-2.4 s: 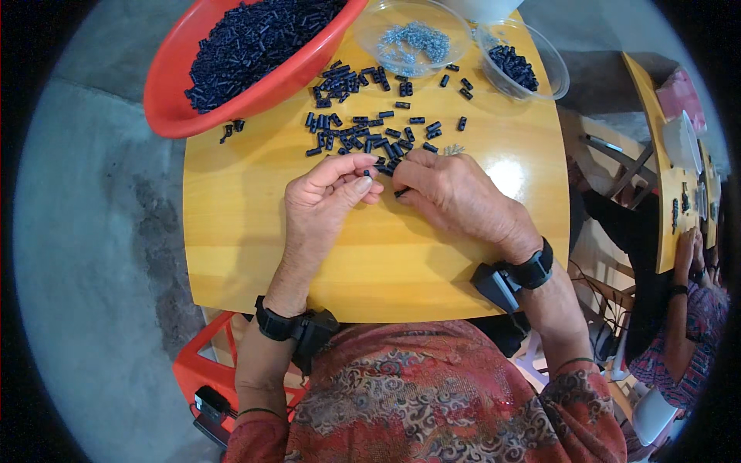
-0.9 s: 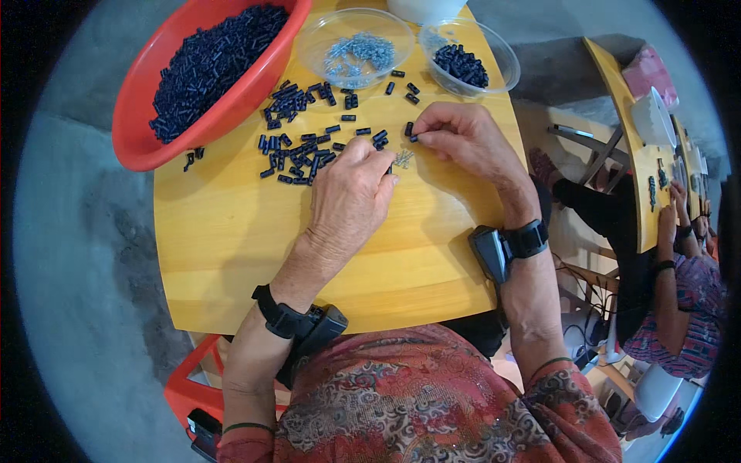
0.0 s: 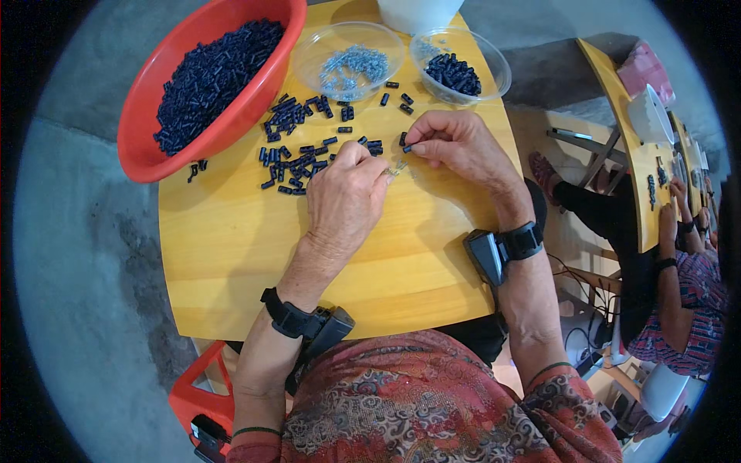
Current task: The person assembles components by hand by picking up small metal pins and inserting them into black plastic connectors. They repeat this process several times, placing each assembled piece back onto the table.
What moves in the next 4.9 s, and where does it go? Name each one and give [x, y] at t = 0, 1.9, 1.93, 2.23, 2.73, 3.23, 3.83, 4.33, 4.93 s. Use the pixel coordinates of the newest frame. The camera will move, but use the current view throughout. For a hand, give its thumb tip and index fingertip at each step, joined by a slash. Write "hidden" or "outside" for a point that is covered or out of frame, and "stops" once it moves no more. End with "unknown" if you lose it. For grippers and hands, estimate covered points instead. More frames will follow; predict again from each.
black plastic connector: [408, 149] [361, 188] [362, 190] [388, 238] [361, 187] [357, 189] [351, 186] [347, 183] [356, 191]
small metal pin: hidden hidden hidden hidden [398, 165] [364, 185] [357, 183] [351, 183] hidden
left hand: [387, 180]/[383, 167] [356, 196]/[360, 183] [355, 197]/[360, 184] [378, 241]/[386, 235] [354, 197]/[359, 179] [351, 197]/[354, 182] [345, 192]/[353, 174] [328, 189]/[335, 177] [354, 202]/[356, 189]
right hand: [415, 151]/[411, 146] [402, 168]/[401, 174] [399, 171]/[399, 177] [397, 188]/[400, 188] [396, 154]/[399, 154] [365, 175]/[363, 176] [361, 173]/[360, 175] [355, 176]/[358, 178] [362, 182]/[366, 178]

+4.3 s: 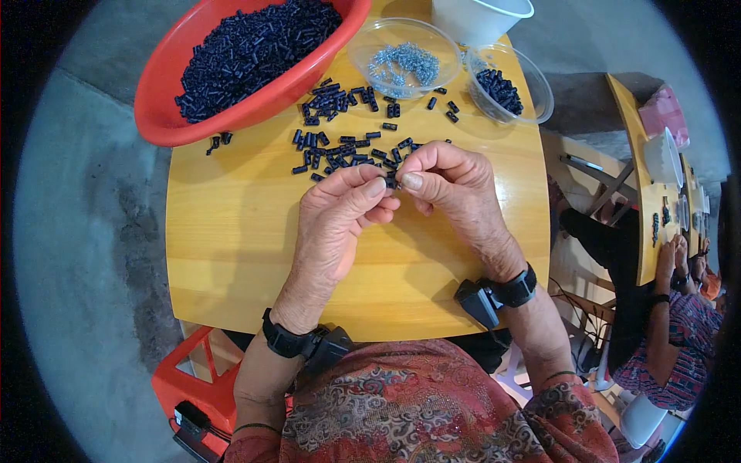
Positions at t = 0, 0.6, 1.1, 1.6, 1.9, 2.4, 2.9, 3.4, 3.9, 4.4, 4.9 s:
black plastic connector: [390, 182] [396, 191] [396, 196] [390, 188] [392, 199] [389, 204] [389, 210] [385, 212] [390, 211] [388, 220] [335, 214]
left hand: [370, 185]/[377, 174] [394, 202]/[396, 189] [396, 206]/[398, 193] [390, 200]/[388, 186] [394, 206]/[395, 194] [386, 213]/[389, 199] [385, 219]/[386, 206] [384, 219]/[382, 209] [389, 221]/[391, 206] [384, 227]/[384, 218] [331, 221]/[332, 214]
right hand: [404, 176]/[403, 178] [408, 183]/[411, 180] [402, 196]/[403, 192] [408, 194]/[401, 182] [408, 208]/[408, 199] [403, 201]/[403, 198] [397, 205]/[398, 207] [396, 208]/[393, 214] [401, 202]/[394, 202] [393, 217]/[390, 217] [432, 183]/[427, 182]

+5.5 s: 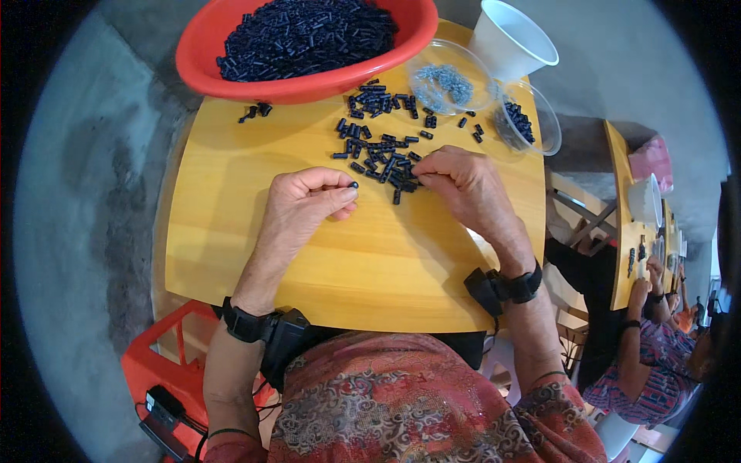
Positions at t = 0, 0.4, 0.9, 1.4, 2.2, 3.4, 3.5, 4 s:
black plastic connector: [354, 185] [358, 191] [361, 192] [360, 194] [373, 203] [405, 214] [405, 214] [397, 216]
left hand: [351, 189]/[353, 186] [355, 195]/[356, 192] [359, 197]/[361, 193] [357, 199]/[359, 195] [370, 209]/[372, 202] [402, 219]/[401, 214] stops
right hand: [426, 179]/[422, 173] [412, 156]/[407, 153] [389, 139]/[387, 138] [431, 138]/[428, 132] [440, 173]/[434, 166] [413, 209]/[410, 201] [413, 210]/[411, 201] [406, 214]/[409, 209]

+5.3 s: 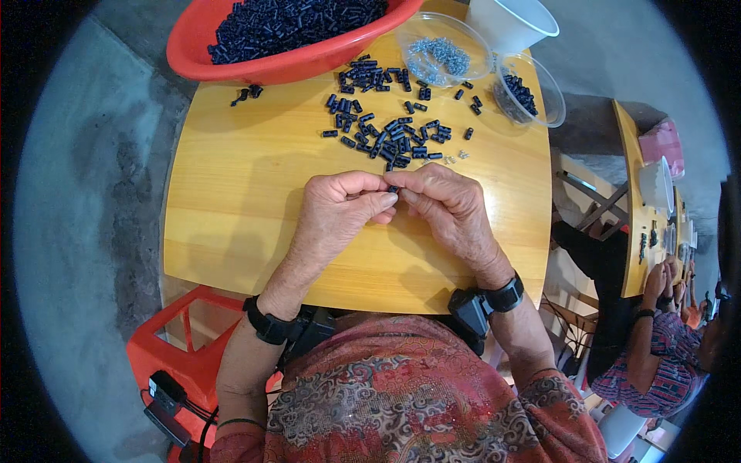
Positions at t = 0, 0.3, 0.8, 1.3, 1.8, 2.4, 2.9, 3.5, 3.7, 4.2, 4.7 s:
black plastic connector: [394, 190] [396, 187] [405, 201] hidden hidden [404, 206] hidden hidden hidden hidden hidden
left hand: [389, 194]/[393, 189] [394, 198]/[392, 190] [400, 208]/[398, 199] [394, 210]/[389, 204] [392, 207]/[384, 209] [391, 211]/[397, 202] [394, 203]/[392, 184] [395, 206]/[387, 184] [392, 205]/[381, 183] [384, 209]/[382, 199] [383, 189]/[383, 184]
right hand: [406, 198]/[392, 179] [406, 198]/[395, 178] [407, 191]/[403, 179] [398, 199]/[395, 187] [398, 197]/[396, 187] [357, 129]/[333, 134] [324, 164]/[325, 156] [324, 182]/[321, 162] [320, 186]/[319, 161] [377, 215]/[379, 186] [495, 156]/[499, 130]

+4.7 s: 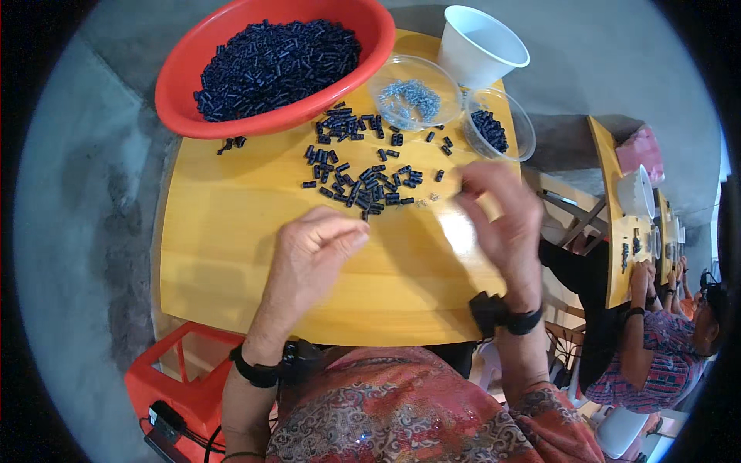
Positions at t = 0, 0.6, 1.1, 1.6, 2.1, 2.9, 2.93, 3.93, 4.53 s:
black plastic connector: hidden hidden hidden [419, 226] [424, 209] hidden hidden [411, 219] [411, 218]
black plastic connector: hidden hidden hidden hidden hidden [358, 187] [356, 187] [384, 194] [380, 194]
left hand: [361, 237]/[361, 232] [340, 144]/[340, 134] [349, 143]/[341, 146] [407, 234]/[408, 238] [336, 197]/[338, 191] [351, 186]/[351, 179] [351, 185]/[351, 178] [374, 200]/[380, 187] [377, 199]/[382, 186]
right hand: [464, 200]/[466, 177] [471, 173]/[469, 163] [449, 194]/[448, 185] [412, 240]/[416, 220] [427, 211]/[421, 205] [414, 233]/[407, 225] [413, 233]/[407, 225] [412, 226]/[408, 211] [413, 224]/[410, 213]

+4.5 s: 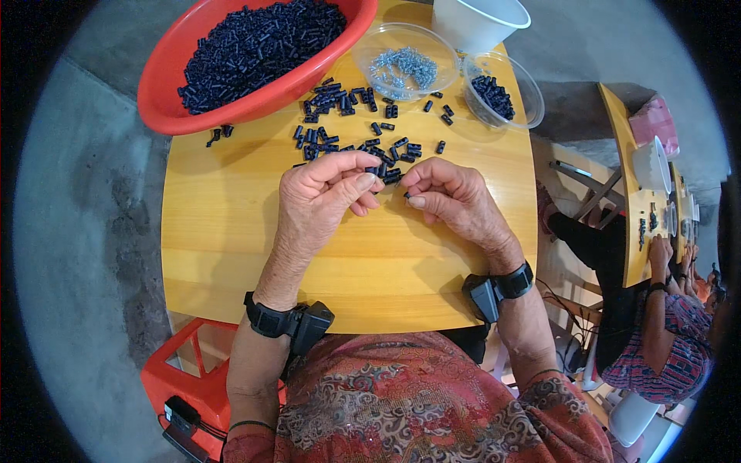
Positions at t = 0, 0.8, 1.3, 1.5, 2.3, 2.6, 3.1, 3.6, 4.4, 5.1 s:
black plastic connector: [408, 196] [412, 194] [425, 196] [421, 200] [404, 203] [404, 203] [404, 203] [404, 203] [404, 203] hidden
black plastic connector: [373, 171] [396, 199] [397, 207] [394, 207] hidden hidden hidden [383, 197] [379, 193] [388, 198]
left hand: [370, 177]/[375, 163] [388, 194]/[389, 184] [391, 209]/[391, 197] [388, 209]/[389, 202] [381, 210]/[379, 202] [381, 211]/[377, 205] [376, 204]/[371, 196] [377, 194]/[381, 191] [369, 188]/[377, 187] [381, 201]/[385, 193]
right hand: [413, 201]/[409, 189] [419, 193]/[411, 183] [431, 200]/[425, 189] [429, 205]/[425, 197] [410, 190]/[407, 183] [402, 186]/[405, 181] [408, 187]/[404, 181] [403, 181]/[403, 174] [393, 186]/[390, 184] [398, 183]/[394, 182]

